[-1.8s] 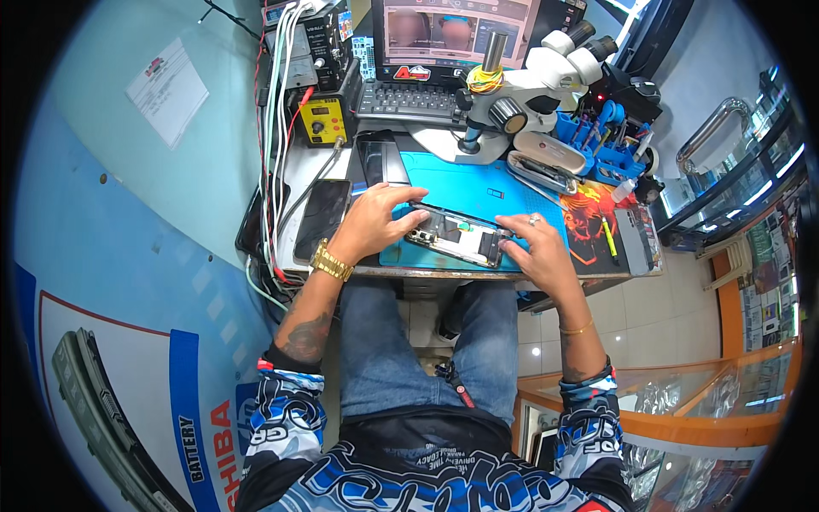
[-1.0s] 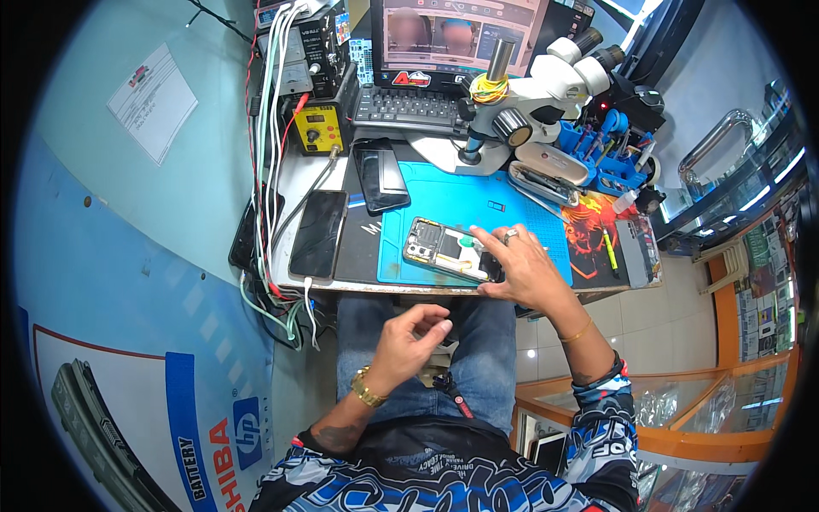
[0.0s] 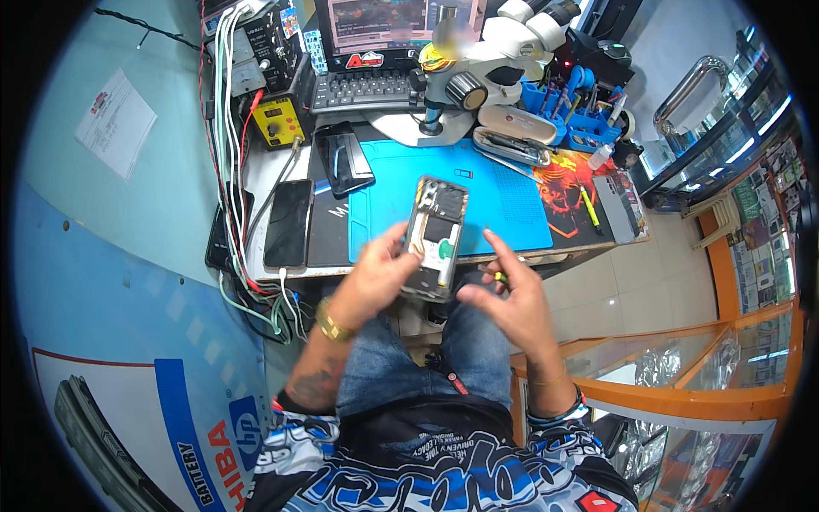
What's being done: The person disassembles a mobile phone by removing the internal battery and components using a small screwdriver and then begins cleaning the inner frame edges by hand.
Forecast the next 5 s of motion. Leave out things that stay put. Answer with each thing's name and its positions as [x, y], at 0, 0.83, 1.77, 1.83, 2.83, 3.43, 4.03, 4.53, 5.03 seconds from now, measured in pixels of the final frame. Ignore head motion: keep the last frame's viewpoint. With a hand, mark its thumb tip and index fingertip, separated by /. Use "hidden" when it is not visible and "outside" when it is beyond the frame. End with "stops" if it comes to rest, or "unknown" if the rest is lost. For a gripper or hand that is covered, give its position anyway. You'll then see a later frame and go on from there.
opened phone body with battery: [435, 238] [420, 230] stops
thin black phone frame: [435, 238] [420, 229] [426, 228] [427, 228] [419, 203] [416, 199] [419, 204] [416, 190] [406, 199]
black motherboard cover plate: [447, 201] [454, 230] stops
small green and yellow screwdriver: [499, 276] [485, 240] hidden hidden [478, 244] [486, 264] [483, 262] [474, 249] [475, 249]
left hand: [423, 255]/[430, 228] [402, 219]/[416, 208] [405, 262]/[420, 219] [405, 261]/[421, 219] [403, 214]/[397, 195] [393, 207]/[391, 187] [399, 212]/[396, 191] [391, 197]/[393, 185] [389, 182]/[386, 170]
right hand: [459, 294]/[487, 238] [475, 263]/[482, 221] [505, 259]/[498, 240] [503, 263]/[496, 244] [486, 259]/[477, 241] [478, 274]/[474, 241] [475, 278]/[473, 238] [487, 270]/[481, 244] [488, 267]/[481, 244]

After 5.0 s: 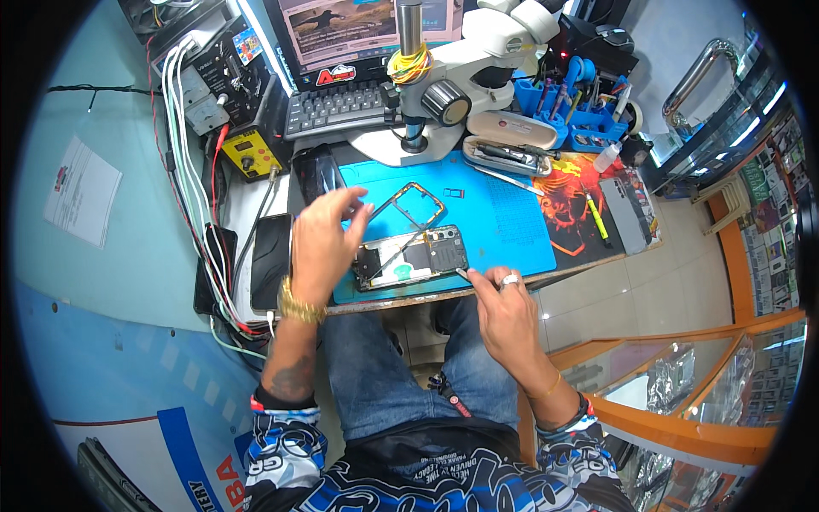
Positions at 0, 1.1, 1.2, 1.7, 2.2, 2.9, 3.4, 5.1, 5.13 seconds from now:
black motherboard cover plate: [445, 253] [445, 253] [445, 253] [445, 253] [441, 252] [427, 255] [409, 268] [454, 280] [455, 281]
small green and yellow screwdriver: [468, 278] [465, 288] [465, 287] [494, 275] [485, 253] [468, 272] [446, 304] [511, 294] [512, 295]
left hand: [370, 213]/[365, 200] [440, 279]/[432, 272] [440, 278]/[431, 272] [439, 277]/[428, 271] [409, 277]/[397, 262] [385, 262]/[381, 258] [386, 261]/[382, 258] [411, 279]/[411, 269] [412, 279]/[413, 268]
right hand: [484, 295]/[475, 272] [459, 309]/[457, 280] [459, 307]/[458, 279] [487, 272]/[491, 244] [454, 257]/[456, 223] [442, 276]/[439, 229] [439, 298]/[412, 274] [478, 289]/[492, 237] [480, 290]/[494, 240]

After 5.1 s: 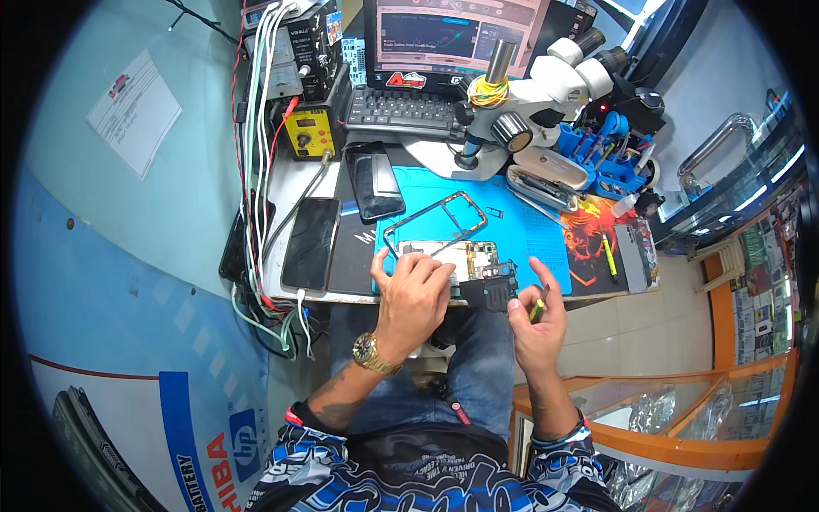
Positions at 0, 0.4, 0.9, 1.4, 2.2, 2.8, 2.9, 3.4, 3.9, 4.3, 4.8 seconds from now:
opened phone body with battery: [447, 259] [453, 262] [454, 262] [450, 264] [455, 265] [458, 262] [459, 267] [476, 270] [476, 270] [476, 270] [456, 264]
black motherboard cover plate: [490, 289] [551, 259] stops
small green and yellow screwdriver: [537, 308] [592, 278] [483, 278] [529, 285] [583, 306] [555, 313] [548, 314] [498, 324] [564, 336] [584, 308] [506, 298]
left hand: [446, 283]/[450, 273] [439, 279]/[447, 262] [435, 283]/[442, 261] [439, 277]/[442, 268] [428, 269]/[432, 261] [429, 270]/[431, 265] [426, 272]/[428, 268] [439, 301]/[429, 283] [439, 310]/[436, 289] [453, 265]/[459, 247] [419, 255]/[422, 234]
right hand: [509, 301]/[529, 258] [570, 273]/[577, 246] [456, 277]/[466, 248] [503, 281]/[509, 256] [577, 296]/[584, 296] [458, 292]/[448, 270] [454, 295]/[446, 270] [468, 312]/[471, 290] [550, 322]/[550, 321] [577, 293]/[577, 296] [499, 285]/[500, 269]

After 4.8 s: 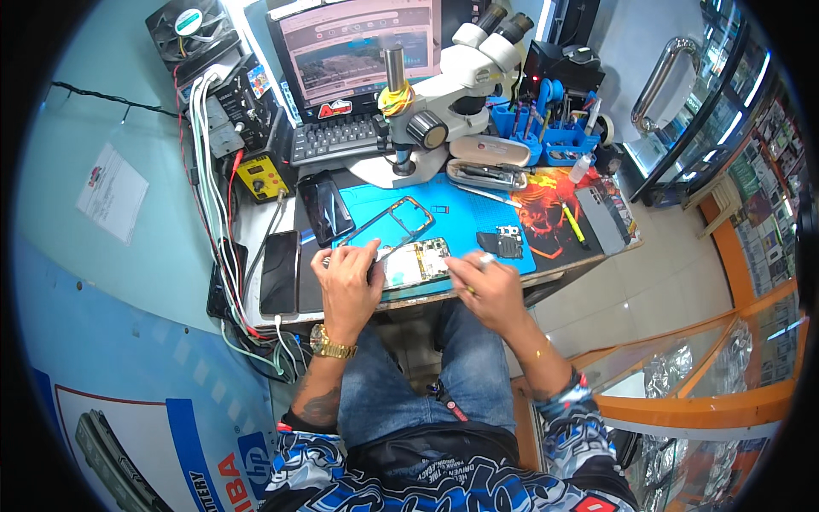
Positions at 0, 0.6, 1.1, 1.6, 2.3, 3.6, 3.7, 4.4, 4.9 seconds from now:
opened phone body with battery: [402, 265] [399, 267] [402, 267] [409, 263] [409, 263] [412, 352] [414, 357] [422, 384] [429, 381]
thin black phone frame: [386, 233] [386, 233] [386, 233] [385, 232] [415, 208] stops
small green and yellow screwdriver: [468, 288] hidden hidden [468, 229] [512, 289] [458, 354] [458, 355] [462, 380] [465, 378]
left hand: [380, 264]/[376, 244] [383, 264]/[379, 247] [383, 263]/[378, 245] [378, 256]/[376, 245] [399, 230]/[400, 215] [412, 355]/[417, 335] [415, 358]/[419, 341] [425, 387]/[426, 372] [433, 385]/[433, 372]
right hand: [460, 277]/[456, 261] [434, 266]/[436, 260] [435, 267]/[437, 263] [460, 232]/[447, 217] [496, 279]/[488, 267] [433, 345]/[434, 336] [434, 347]/[436, 339] [445, 375]/[441, 366] [450, 368]/[448, 362]

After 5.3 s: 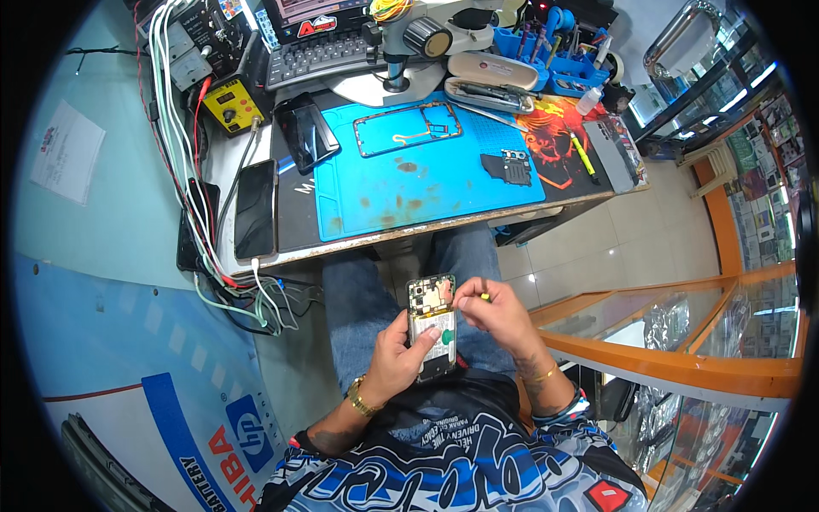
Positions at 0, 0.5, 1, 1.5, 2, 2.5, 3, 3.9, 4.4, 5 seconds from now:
opened phone body with battery: [431, 326] [418, 317] [404, 314] [400, 314] [391, 312] [405, 318] [409, 310] [428, 321] [433, 314] [407, 282]
black motherboard cover plate: [507, 168] [507, 163] [511, 175] [515, 176] [524, 175] [443, 97] [432, 109] stops
small green and yellow screwdriver: [481, 297] [512, 214] [531, 147] [532, 153] [548, 153] [469, 81] [453, 321] [460, 324] [493, 328] [492, 305]
left hand: [434, 330]/[436, 313] [419, 322]/[422, 301] [401, 318]/[404, 296] [393, 318]/[398, 296] [387, 327]/[386, 297] [408, 325]/[409, 301] [420, 314]/[422, 302] [437, 328]/[435, 311] [443, 324]/[441, 309] [416, 286]/[401, 253]
right hand: [458, 299]/[453, 301] [512, 183]/[506, 144] [525, 178]/[512, 148] [527, 182]/[516, 154] [535, 180]/[532, 158] [454, 91]/[455, 78] [447, 321]/[440, 297] [456, 324]/[456, 311] [482, 318]/[482, 296] [467, 306]/[472, 288]

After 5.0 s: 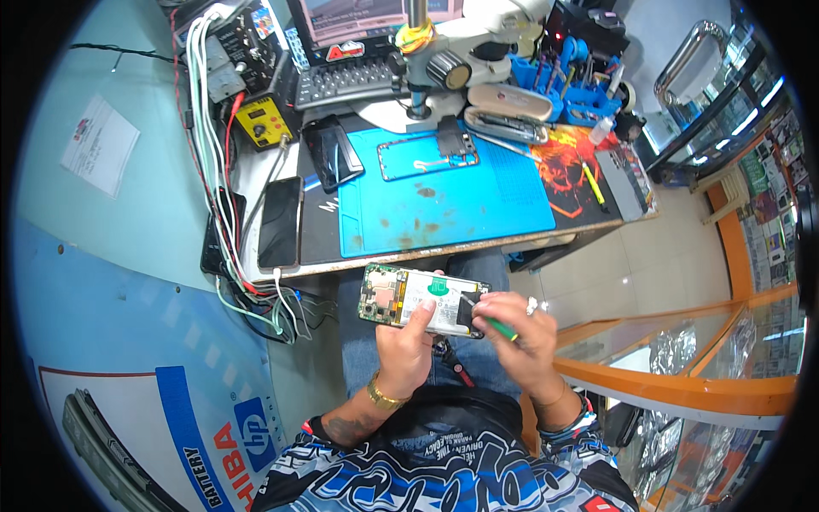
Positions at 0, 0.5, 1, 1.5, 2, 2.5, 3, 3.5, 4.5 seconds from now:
opened phone body with battery: [421, 301] [409, 305] [409, 309] [422, 321] [418, 322] [419, 323] [426, 325] [410, 321] [397, 316]
small green and yellow screwdriver: [499, 325] [469, 342] [468, 346] [486, 280] [446, 315] [480, 298] [454, 345] [465, 314] [466, 320]
left hand: [430, 305]/[417, 274] [427, 310]/[390, 260] [429, 314]/[402, 268] [426, 315]/[418, 283] [431, 322]/[421, 289] [425, 322]/[415, 289] [440, 328]/[429, 291] [419, 311]/[415, 287] [407, 312]/[397, 280]
right hand: [476, 325]/[482, 308] [456, 335]/[448, 313] [447, 325]/[438, 303] [463, 292]/[453, 294] [454, 317]/[439, 291] [452, 307]/[450, 286] [452, 320]/[444, 294] [446, 318]/[442, 283] [444, 323]/[440, 288]

